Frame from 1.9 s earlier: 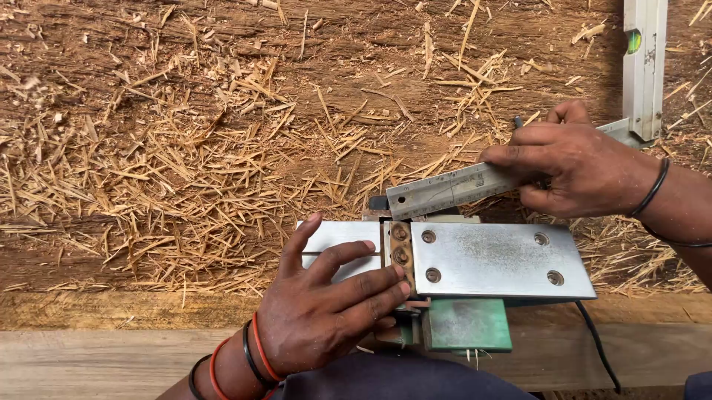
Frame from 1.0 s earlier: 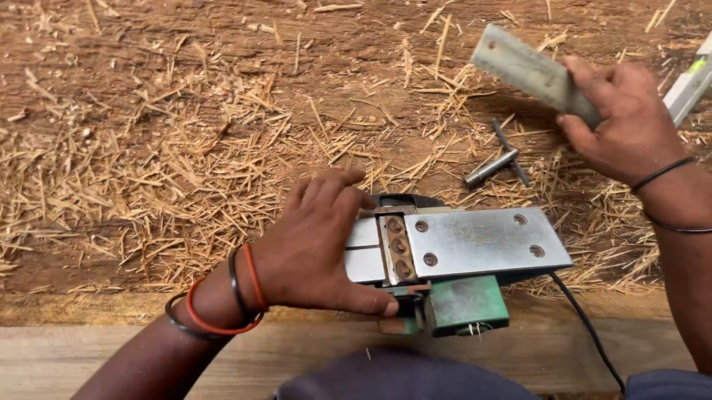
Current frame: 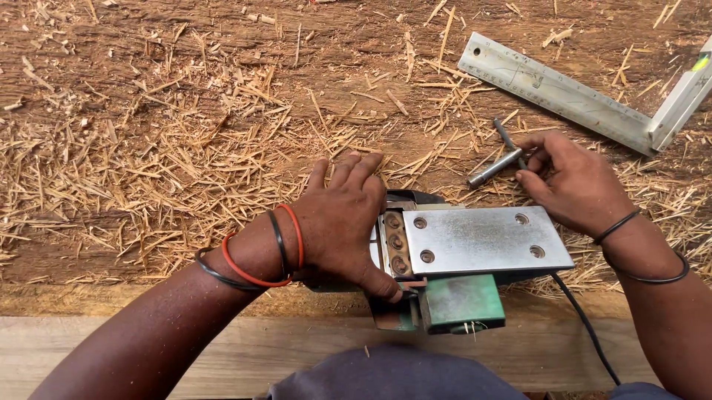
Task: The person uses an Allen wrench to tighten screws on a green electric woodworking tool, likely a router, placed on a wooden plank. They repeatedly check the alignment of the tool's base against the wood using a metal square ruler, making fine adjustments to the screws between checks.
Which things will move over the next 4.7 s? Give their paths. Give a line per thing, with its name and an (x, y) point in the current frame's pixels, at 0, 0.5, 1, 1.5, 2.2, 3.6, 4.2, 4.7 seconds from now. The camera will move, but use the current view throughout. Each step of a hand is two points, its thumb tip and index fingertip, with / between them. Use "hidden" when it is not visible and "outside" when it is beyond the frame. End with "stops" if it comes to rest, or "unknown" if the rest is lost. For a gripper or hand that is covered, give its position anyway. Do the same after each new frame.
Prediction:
green electric planer with metal base: (436, 253) (434, 254) (431, 253) (430, 250) (427, 251) (429, 260) (431, 265) (428, 266)
metal square ruler with spirit level: (558, 94) (558, 94) (558, 94) (558, 94) (558, 94) (536, 94) (594, 113) (611, 183)
metal T-handle wrench: (507, 160) (509, 176) (433, 214) (386, 201) (397, 203) (480, 162) stops
left hand: (388, 298)/(370, 191) (386, 306)/(369, 192) (383, 301)/(369, 190) (388, 296)/(366, 195) (386, 296)/(366, 193) (395, 286)/(402, 255) (405, 279)/(380, 264) (391, 274)/(392, 256)
right hand: (527, 177)/(524, 144) (512, 184)/(522, 167) (470, 213)/(458, 205) (433, 197)/(416, 189) (417, 178)/(402, 177) (539, 130)/(573, 82) (576, 172)/(604, 131) (593, 241)/(628, 198)

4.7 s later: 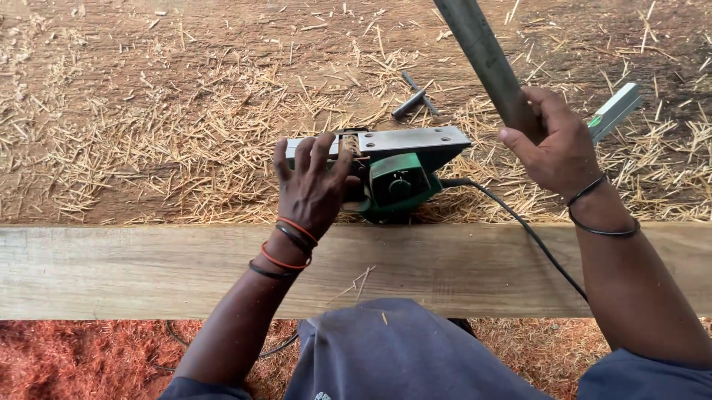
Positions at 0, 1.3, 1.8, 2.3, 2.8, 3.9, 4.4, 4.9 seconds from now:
green electric planer with metal base: (378, 164) (371, 136) (367, 125) (368, 124) (367, 124) stops
metal square ruler with spirit level: (496, 73) (375, 92) (368, 90) (376, 93) stops
left hand: (352, 176)/(346, 149) (356, 153)/(341, 132) (353, 146)/(340, 126) (355, 148)/(340, 125) (354, 148)/(340, 126) (353, 148)/(337, 129) stops
right hand: (506, 135)/(522, 94) (413, 106)/(394, 78) (399, 97)/(393, 74) (410, 99)/(419, 86) (411, 98)/(433, 100) (414, 99)/(442, 107) (412, 99)/(438, 108) (414, 100)/(428, 99)

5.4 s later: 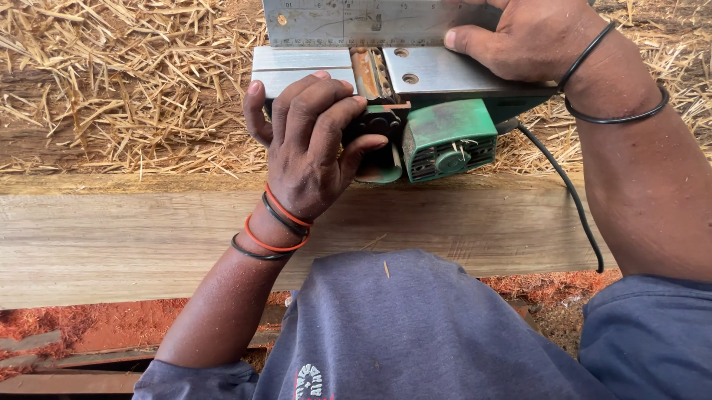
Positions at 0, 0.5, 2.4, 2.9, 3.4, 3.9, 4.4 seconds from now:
metal square ruler with spirit level: (409, 20) (410, 21) hidden (401, 30) (395, 33) outside outside
left hand: (388, 130)/(363, 97) (389, 131)/(363, 98) (393, 136)/(357, 103) (379, 131)/(352, 96) (373, 120)/(349, 95) (373, 145)/(346, 114) (386, 145)/(355, 117)

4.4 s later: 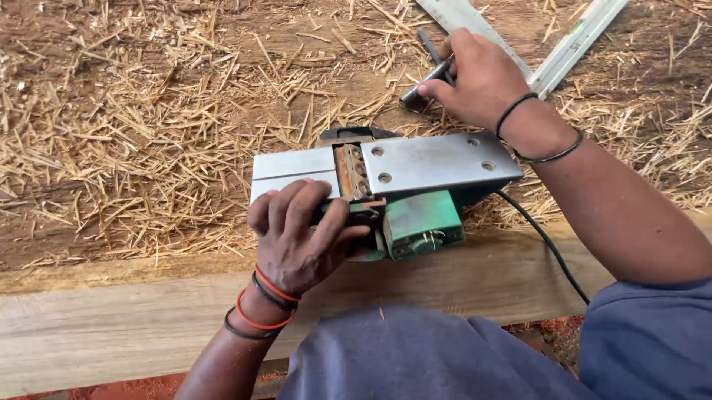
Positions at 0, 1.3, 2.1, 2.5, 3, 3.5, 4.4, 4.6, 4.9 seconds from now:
green electric planer with metal base: (387, 189) (381, 177) (375, 178) (374, 179) (376, 180) (378, 181) stops
metal T-handle wrench: (433, 78) (378, 116) (367, 119) (366, 119) (366, 120) (368, 120) (377, 152) stops
left hand: (372, 223)/(344, 203) (361, 212)/(354, 181) (354, 210)/(352, 181) (355, 211)/(352, 181) (356, 212)/(353, 181) (357, 213)/(355, 185) (361, 216)/(347, 191) stops
right hand: (425, 88)/(449, 57) (388, 109)/(391, 114) (374, 113)/(380, 123) (373, 116)/(385, 123) (375, 115)/(383, 121) (374, 114)/(380, 122) (391, 142)/(380, 145) (391, 142)/(386, 154) (381, 140)/(386, 160)

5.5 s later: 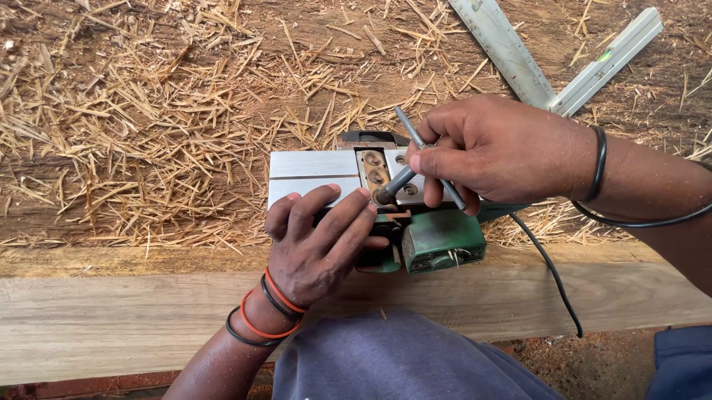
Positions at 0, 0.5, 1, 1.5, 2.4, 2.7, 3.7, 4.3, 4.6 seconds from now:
green electric planer with metal base: (408, 202) (410, 199) (409, 201) (409, 201) (408, 199) (408, 200) (424, 225) (428, 221) (432, 205)
metal square ruler with spirit level: (505, 49) (505, 49) (505, 49) (505, 49) (505, 49) (505, 49) (488, 56) (487, 65) (450, 125)
metal T-handle wrench: (411, 170) (429, 117) (408, 171) (404, 169) (405, 165) (406, 166) (426, 89) stops
left hand: (384, 230)/(373, 208) (387, 235)/(377, 204) (386, 229)/(378, 201) (385, 230)/(377, 202) (383, 229)/(379, 201) (384, 227)/(380, 200) (387, 242)/(389, 215) (403, 246)/(413, 219) (409, 231)/(389, 199)
right hand: (415, 166)/(423, 183) (452, 122)/(437, 114) (441, 169)/(416, 162) (430, 169)/(408, 153) (429, 169)/(410, 150) (430, 166)/(415, 151) (492, 93)/(521, 68) (502, 106)/(494, 57) (475, 143)/(462, 106)

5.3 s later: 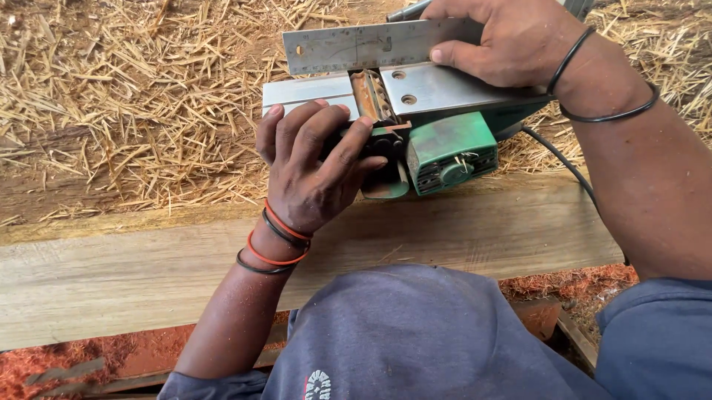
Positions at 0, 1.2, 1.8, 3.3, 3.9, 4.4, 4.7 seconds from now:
metal square ruler with spirit level: (417, 41) (401, 43) stops
right hand: (444, 52)/(430, 24) (429, 50)/(431, 27) (427, 53)/(425, 22) (429, 54)/(434, 24) (428, 50)/(453, 40) (426, 54)/(430, 27) (426, 53)/(430, 24)

